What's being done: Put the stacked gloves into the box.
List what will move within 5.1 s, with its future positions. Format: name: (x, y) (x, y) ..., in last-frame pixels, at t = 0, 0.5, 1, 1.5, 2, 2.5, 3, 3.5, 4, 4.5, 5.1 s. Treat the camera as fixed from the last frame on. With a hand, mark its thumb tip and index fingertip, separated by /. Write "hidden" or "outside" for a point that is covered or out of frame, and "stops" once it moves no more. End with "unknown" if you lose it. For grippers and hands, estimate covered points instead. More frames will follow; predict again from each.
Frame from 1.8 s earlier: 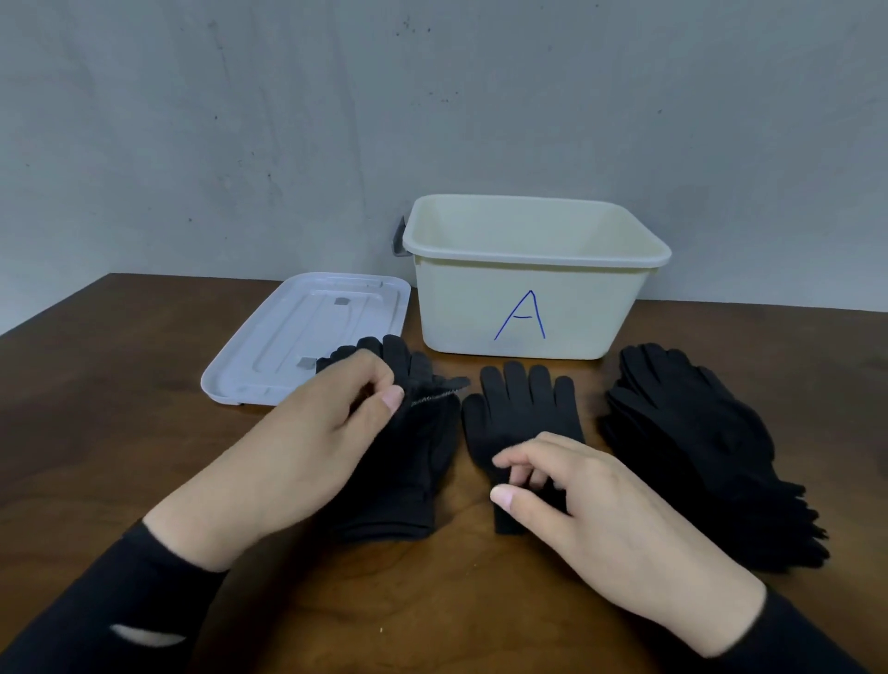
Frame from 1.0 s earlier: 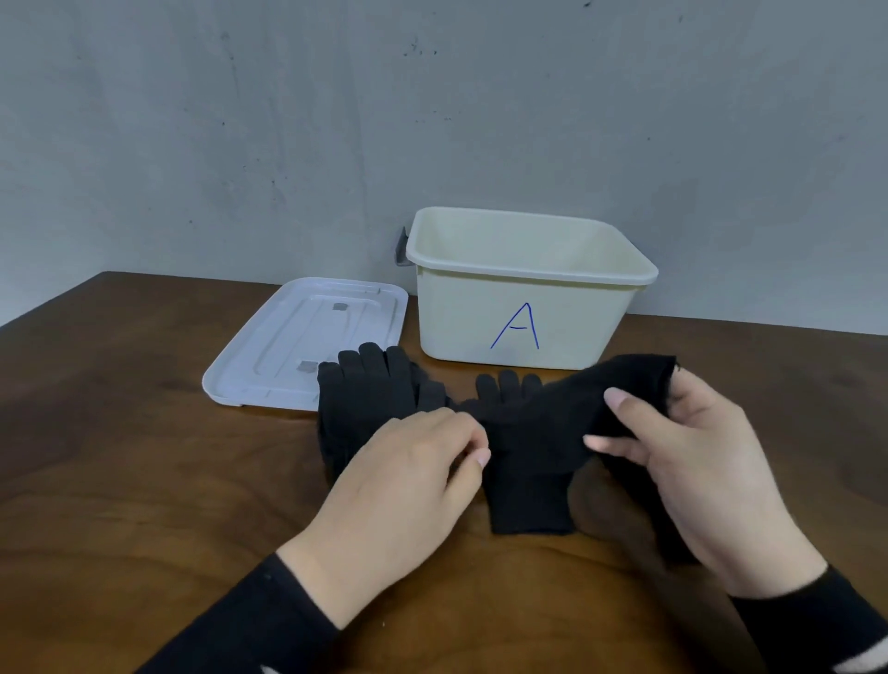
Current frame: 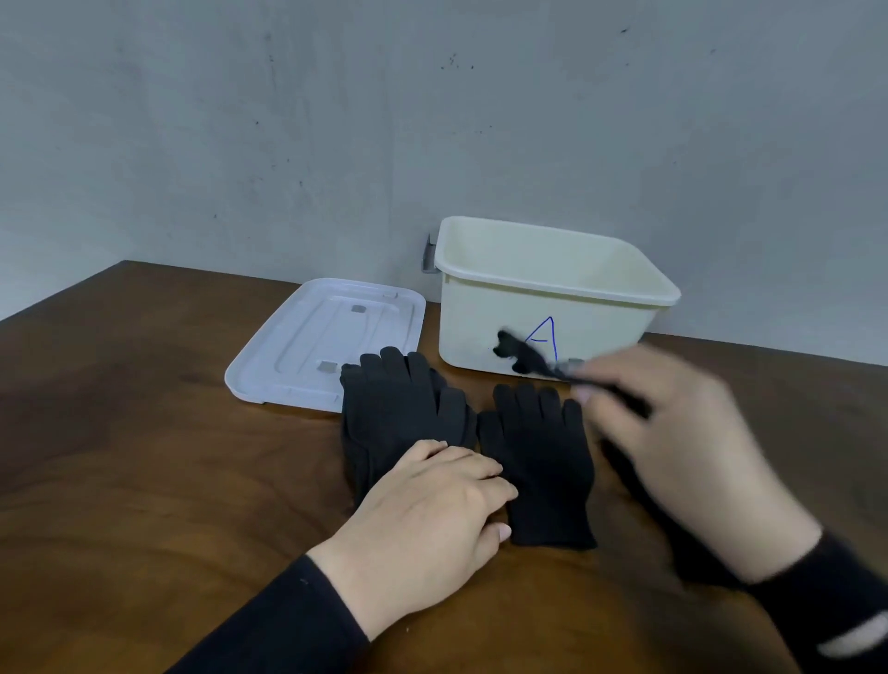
black knit glove with dotted palm: (541, 361) (541, 448) (550, 459) (551, 462) (555, 465) (550, 459) (564, 469) (556, 476) (550, 474) (547, 469) (566, 489)
left hand: (517, 511)/(529, 471) (519, 510)/(526, 473) (476, 509)/(493, 460) (469, 498)/(487, 468) (485, 484)/(523, 468) (544, 542)/(543, 497) (569, 520)/(563, 492) (544, 497)/(557, 434) (517, 529)/(525, 501) (516, 513)/(521, 505) (550, 499)/(565, 449)
right hand: (578, 401)/(562, 391) (544, 544)/(529, 517) (583, 506)/(556, 501) (589, 556)/(570, 524) (583, 565)/(563, 523) (571, 523)/(558, 513) (590, 516)/(591, 524) (571, 501)/(568, 454) (578, 522)/(544, 488) (571, 520)/(549, 497) (593, 507)/(585, 500)

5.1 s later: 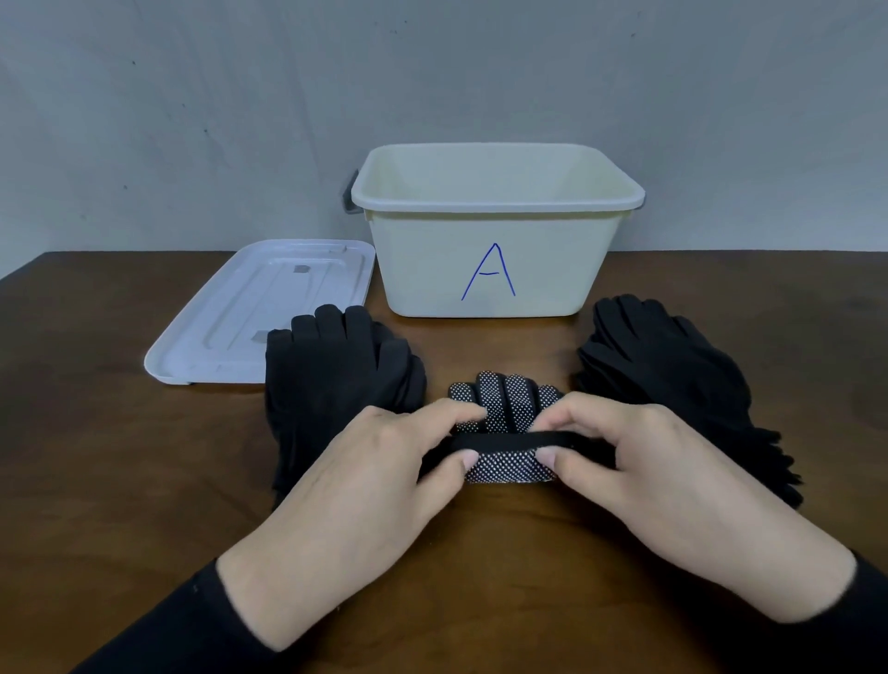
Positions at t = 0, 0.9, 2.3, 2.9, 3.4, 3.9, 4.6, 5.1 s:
black knit glove with dotted palm: (505, 435) (508, 423) (498, 452) (541, 154) hidden hidden hidden hidden
left hand: (484, 449)/(501, 390) (499, 491)/(503, 455) (479, 413)/(457, 379) (361, 340)/(381, 340) (361, 342)/(379, 344) (362, 345)/(380, 347) (404, 432)/(372, 434) (403, 443)/(383, 427)
right hand: (537, 451)/(529, 445) (530, 481)/(494, 417) (502, 441)/(473, 421) (570, 156)/(548, 147) (550, 239)/(547, 245) (509, 211)/(502, 222) (705, 464)/(697, 452) (720, 393)/(730, 403)

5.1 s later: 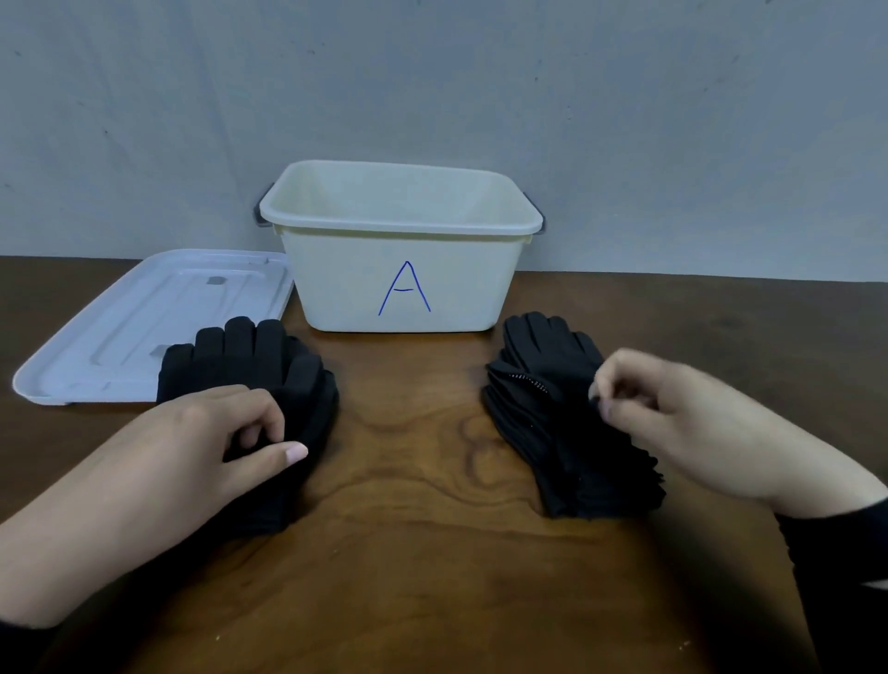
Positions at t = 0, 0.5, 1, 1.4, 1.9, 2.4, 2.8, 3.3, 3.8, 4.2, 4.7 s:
black knit glove with dotted palm: (569, 382) (548, 345) (462, 339) (389, 401) (391, 390) (391, 390) (391, 390) (391, 390) (391, 390) hidden hidden
black knit glove with dotted palm: (257, 378) (257, 378) (257, 378) (257, 378) (257, 402) (256, 374) (393, 370) (480, 335) (430, 237) (414, 408) (417, 416)
left hand: (296, 460)/(280, 445) (301, 446)/(269, 453) (294, 429)/(255, 448) (285, 435)/(253, 435) (267, 463)/(240, 465) (197, 334)/(206, 360) (329, 369)/(379, 360) (306, 402)/(318, 372) (299, 403)/(309, 378) (316, 417)/(330, 363) (351, 481)/(373, 446)
right hand: (595, 403)/(602, 411) (625, 308)/(622, 297) (455, 212)/(448, 230) (377, 473)/(365, 465) (358, 468)/(356, 454) (343, 450)/(344, 408) (389, 387)/(364, 376) (480, 257)/(448, 256) (439, 172)/(414, 178) (419, 486)/(394, 457) (393, 471)/(386, 437)

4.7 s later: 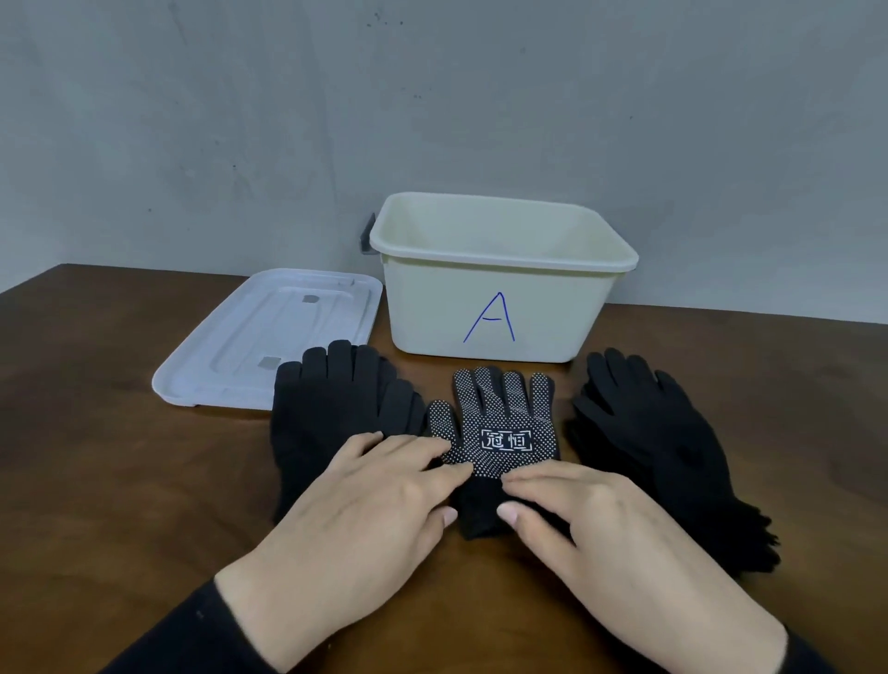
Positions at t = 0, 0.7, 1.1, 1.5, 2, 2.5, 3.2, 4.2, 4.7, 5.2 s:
black knit glove with dotted palm: (499, 445) (506, 441) (507, 440) (503, 449) (501, 447) (503, 446) (502, 456) (505, 451) (506, 472) (501, 475)
left hand: (450, 506)/(464, 472) (487, 429)/(495, 404) (478, 428)/(504, 375) (469, 509)/(490, 475) (492, 524)/(490, 489) (504, 508)/(493, 488) (484, 481)/(493, 441) (483, 515)/(492, 504) (480, 465)/(489, 422) (455, 469)/(465, 445)
right hand: (498, 502)/(484, 466) (503, 447)/(501, 397) (506, 440)/(520, 381) (534, 436)/(509, 407) (517, 532)/(491, 476) (519, 495)/(511, 498) (523, 495)/(526, 456) (526, 499)/(504, 470) (536, 484)/(528, 457) (536, 472)/(514, 458)

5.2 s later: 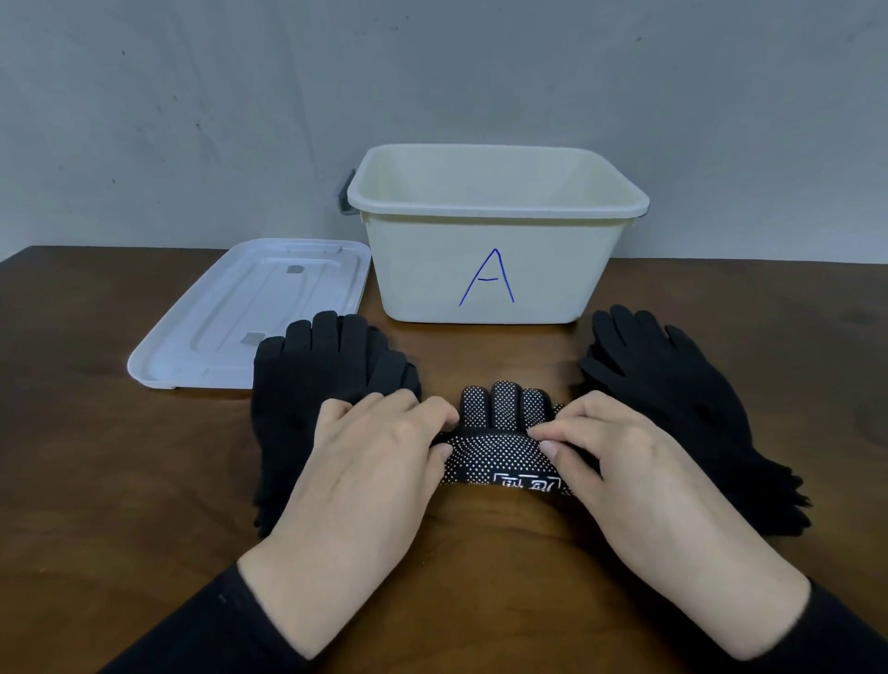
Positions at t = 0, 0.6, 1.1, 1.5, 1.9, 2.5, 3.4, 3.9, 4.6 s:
black knit glove with dotted palm: (502, 445) (514, 445) (528, 453) (513, 459) (509, 462) (478, 62) hidden hidden hidden
black knit glove with dotted palm: (680, 396) (680, 396) (680, 396) (680, 396) (680, 396) (680, 396) (680, 396) (680, 396) (689, 368)
left hand: (452, 442)/(462, 415) (482, 503)/(494, 454) (494, 469)/(510, 420) (487, 440)/(478, 411) (315, 317)/(330, 342) (334, 336)/(348, 351) (343, 337)/(350, 353) (385, 398)/(376, 386) (393, 439)/(391, 410)
right hand: (540, 441)/(516, 427) (525, 509)/(501, 448) (541, 467)/(515, 424) (526, 439)/(503, 409) (517, 453)/(486, 443) (497, 54)/(481, 42) (524, 82)/(509, 107) (703, 478)/(683, 450) (772, 337)/(762, 344)

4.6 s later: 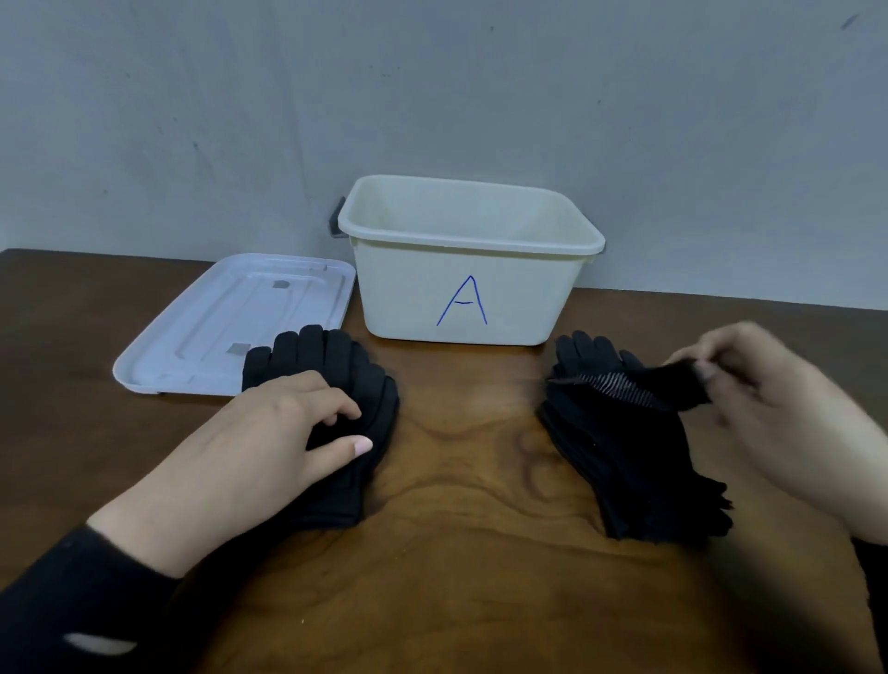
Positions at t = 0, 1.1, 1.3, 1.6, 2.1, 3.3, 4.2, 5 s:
black knit glove with dotted palm: (631, 386) (427, 403) (434, 407) (434, 407) (434, 407) (434, 407) hidden hidden
black knit glove with dotted palm: (333, 389) (333, 389) (333, 389) (305, 400) (302, 380) (477, 357) (466, 419) (468, 425)
left hand: (370, 445)/(369, 420) (357, 428)/(319, 435) (354, 472)/(316, 464) (355, 463)/(327, 473) (334, 382)/(320, 416) (381, 425)/(396, 405) (407, 482)/(434, 440) (417, 508)/(442, 484)
right hand: (697, 362)/(688, 367) (439, 453)/(440, 466) (433, 476)/(443, 483) (431, 465)/(445, 480) (427, 440)/(428, 452) (521, 245)/(505, 269) (460, 493)/(445, 477) (489, 516)/(459, 462)

